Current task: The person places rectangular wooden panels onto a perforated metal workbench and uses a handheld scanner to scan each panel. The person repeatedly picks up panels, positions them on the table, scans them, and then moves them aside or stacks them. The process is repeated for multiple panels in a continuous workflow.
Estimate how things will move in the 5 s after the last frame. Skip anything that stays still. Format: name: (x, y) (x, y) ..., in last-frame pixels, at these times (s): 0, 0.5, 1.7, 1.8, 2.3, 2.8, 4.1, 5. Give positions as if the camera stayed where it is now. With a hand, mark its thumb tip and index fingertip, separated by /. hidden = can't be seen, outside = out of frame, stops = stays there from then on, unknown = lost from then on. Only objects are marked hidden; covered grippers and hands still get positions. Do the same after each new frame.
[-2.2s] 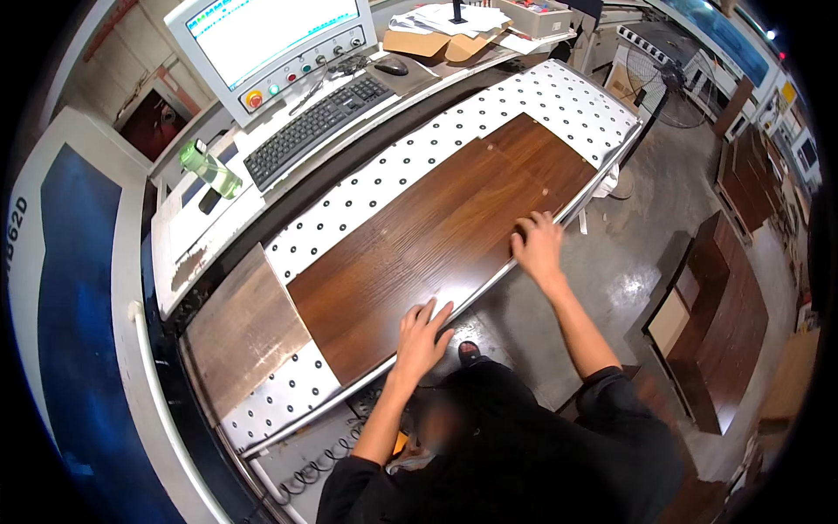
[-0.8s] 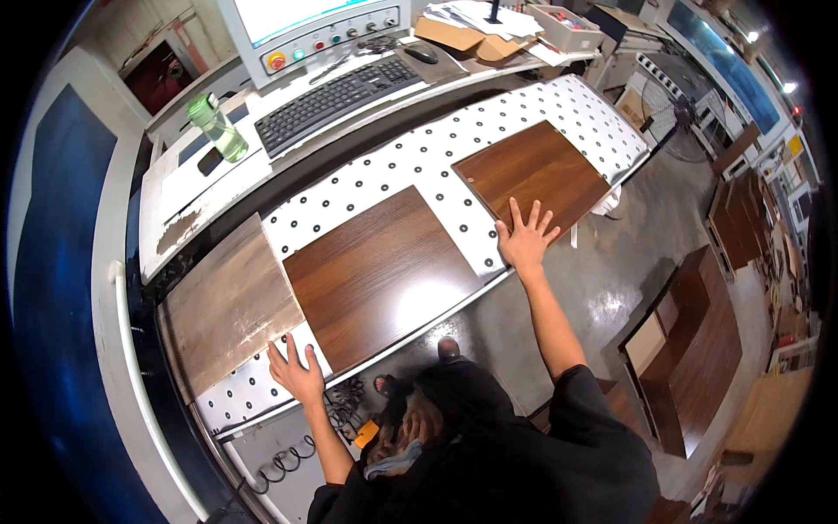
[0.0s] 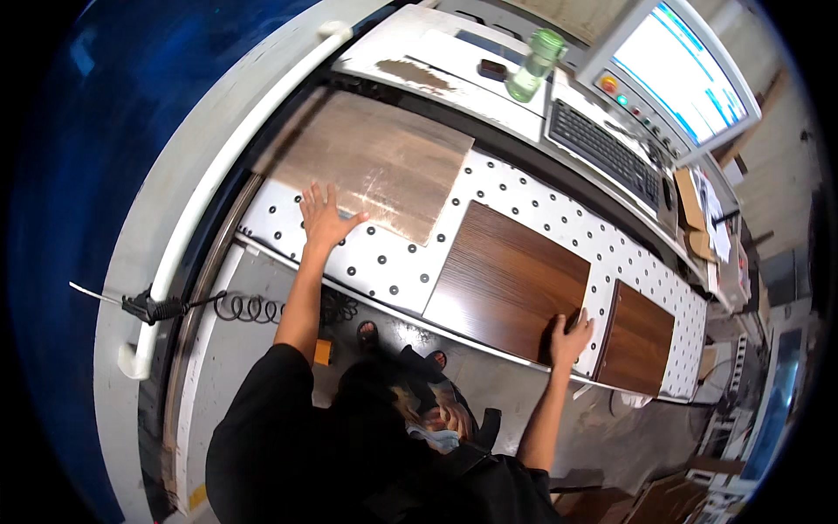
dark wood panel: (511, 283) (497, 273) (446, 219) (400, 194) (315, 150) (312, 129) (311, 125) (312, 132)
pale worn wooden board: (369, 162) (332, 140) (357, 112) (357, 112) (357, 112) (357, 112) (332, 139) (346, 157)
left hand: (369, 218)/(328, 185) (321, 191)/(290, 163) (364, 214)/(352, 197) (330, 196)/(293, 176) (309, 203)/(271, 201) (293, 168)/(262, 161) (299, 161)/(286, 170) (319, 149)/(296, 146)
right hand: (562, 317)/(588, 309) (557, 314)/(579, 310) (474, 268)/(493, 261) (440, 249)/(454, 237) (439, 256)/(441, 249) (437, 259)/(441, 251) (309, 204)/(322, 168) (322, 185)/(336, 155)

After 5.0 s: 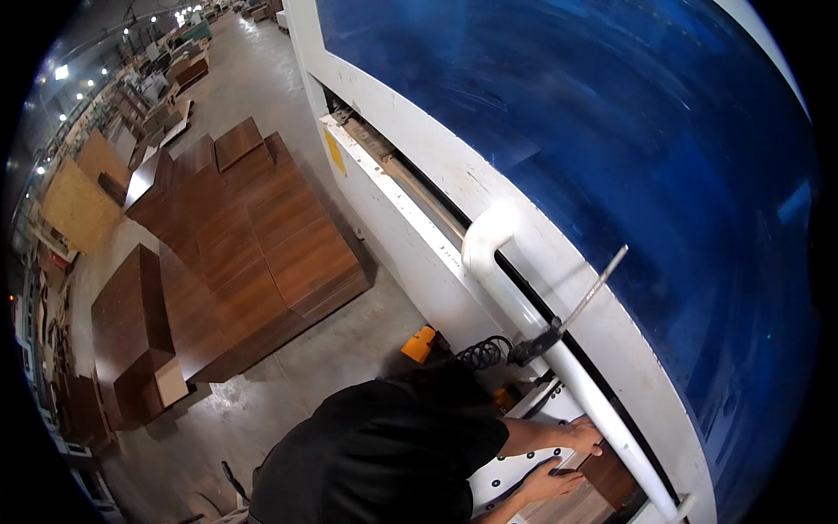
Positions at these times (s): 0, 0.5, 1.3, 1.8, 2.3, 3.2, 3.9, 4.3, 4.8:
black smartphone: hidden hidden hidden hidden outside (310, 510) (325, 456) hidden hidden
left hand: (595, 460)/(610, 435) (591, 453)/(610, 430) (519, 437)/(543, 431) (411, 460)/(431, 462) outside (314, 473)/(316, 475) (331, 438)/(341, 436) (334, 457)/(344, 456) (327, 346)/(332, 346)
right hand: (562, 459)/(581, 477) (461, 448)/(461, 447) (352, 457)/(367, 454) (320, 467)/(328, 471) (314, 506)/(320, 497) (293, 520)/(322, 508) (313, 466)/(326, 463) (318, 475)/(316, 473) (325, 407)/(333, 407)

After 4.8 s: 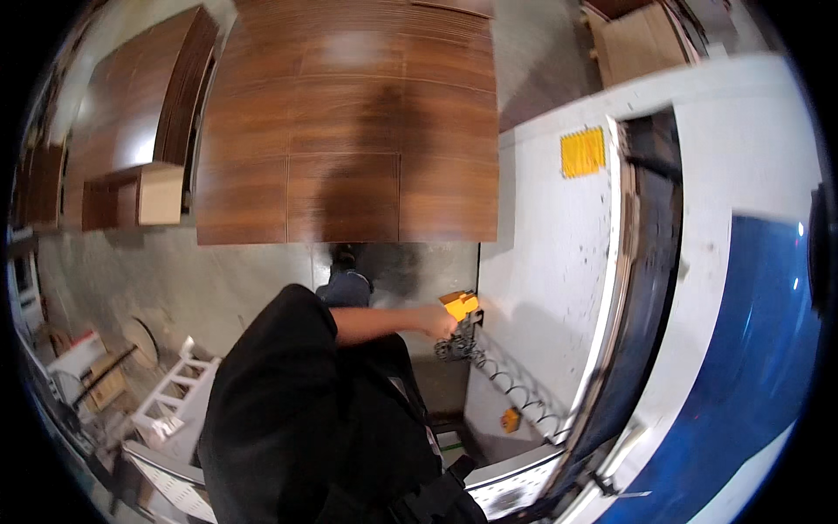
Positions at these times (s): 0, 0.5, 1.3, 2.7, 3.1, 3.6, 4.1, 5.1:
stack of dark wood panels: hidden outside outside outside outside outside (403, 27) (390, 462)
left hand: (443, 338)/(443, 335) (371, 147)/(361, 136) (350, 146)/(332, 132) (342, 149)/(323, 134) (344, 149)/(326, 134) (348, 152)/(328, 135) (338, 108)/(352, 115) (426, 419)/(423, 413)
right hand: (417, 399)/(417, 393) (491, 276)/(490, 272) outside outside/(400, 12) outside/(388, 4) (402, 20)/(402, 25) (434, 64)/(430, 68) (328, 482)/(337, 474)

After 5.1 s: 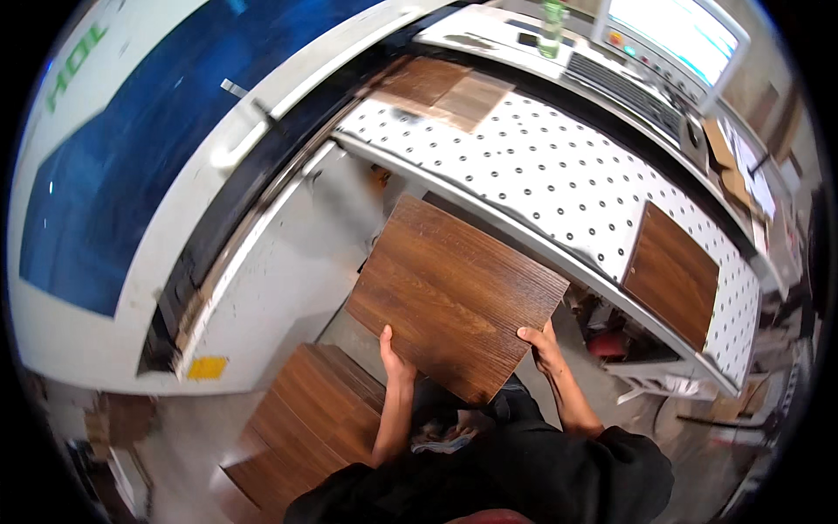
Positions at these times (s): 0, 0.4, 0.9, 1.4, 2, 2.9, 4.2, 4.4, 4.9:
dark wood panel: (422, 81) (422, 81) (422, 81) (422, 81) (422, 81) (413, 85) (414, 118) (414, 117) (422, 118)
stack of dark wood panels: (452, 299) (506, 231) (554, 202) (551, 200) (557, 192) stops
black air blow gun with coiled hose: (266, 114) (266, 114) (266, 114) (258, 115) (442, 157) (443, 141) (369, 162) (331, 147) (368, 97)
left hand: (386, 328)/(398, 314) (451, 226)/(456, 222) (502, 219)/(505, 238) (259, 116)/(218, 126) (449, 176)/(436, 184) (414, 107)/(410, 94) (366, 175)/(373, 186) (341, 156)/(339, 161) (380, 99)/(377, 107)
right hand: (521, 330)/(528, 298) (567, 267)/(555, 265) (592, 276)/(582, 277) (549, 242)/(525, 242) (500, 214)/(507, 215) (440, 151)/(435, 166) (446, 164)/(455, 153) stops

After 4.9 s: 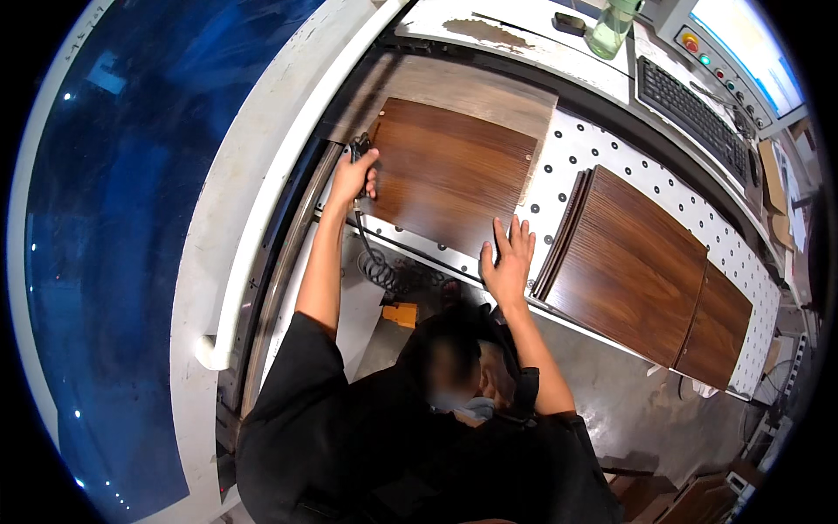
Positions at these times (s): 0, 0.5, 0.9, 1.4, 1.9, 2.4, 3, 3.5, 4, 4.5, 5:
dark wood panel: (448, 174) (440, 176) (440, 176) (439, 171) (443, 168) (649, 299) (716, 328) stops
pale worn wooden board: (465, 89) (465, 89) (465, 89) (465, 89) (465, 89) (465, 89) (465, 89) (465, 89) (438, 117) (415, 111) (438, 73)
dark wood panel: hidden hidden hidden hidden hidden hidden hidden hidden (621, 265) (592, 244) (434, 138)
black air blow gun with coiled hose: (359, 155) (332, 234) (206, 289) (233, 306) stops
left hand: (377, 151)/(374, 162) (356, 254)/(361, 249) (223, 268)/(207, 277) (359, 187)/(333, 167) (355, 156)/(351, 166) (553, 272)/(547, 216) (493, 233)/(486, 198) (429, 197)/(411, 173) (442, 173)/(397, 152) (410, 162)/(370, 142) (338, 151)/(317, 155)
right hand: (489, 246)/(498, 220) (483, 247)/(493, 220) (483, 248)/(496, 220) (473, 265)/(494, 232) (485, 274)/(508, 234) (632, 336)/(657, 330) (679, 327)/(696, 320) (682, 330)/(701, 319) (677, 309)/(693, 305) (655, 283)/(666, 276) (495, 202)/(505, 181)

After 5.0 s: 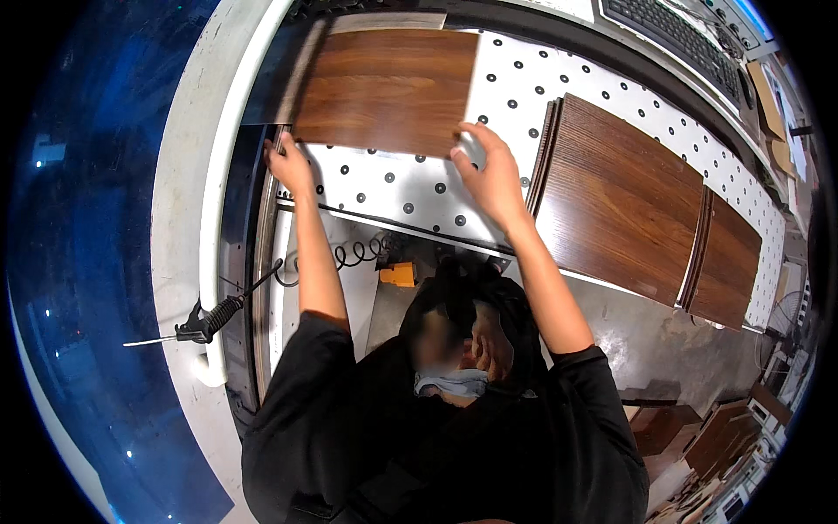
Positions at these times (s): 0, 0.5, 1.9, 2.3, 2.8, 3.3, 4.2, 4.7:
pale worn wooden board: (367, 26) (367, 26) (383, 72) (387, 69) (394, 67) (389, 70) (377, 73) (377, 73)
dark wood panel: (382, 94) (334, 66) (324, 59) stops
left hand: (289, 131)/(271, 140) (378, 110)/(322, 119) (331, 108)/(290, 110) (329, 108)/(288, 109) (333, 112)/(292, 115) (335, 110)/(292, 114) (248, 376)/(208, 397) (288, 236)/(245, 208)
right hand: (457, 151)/(466, 127) (443, 211)/(447, 175) (410, 144)/(412, 101) (365, 140)/(368, 93) (335, 139)/(348, 91) (338, 138)/(349, 90) (387, 206)/(388, 169) (500, 208)/(500, 179)

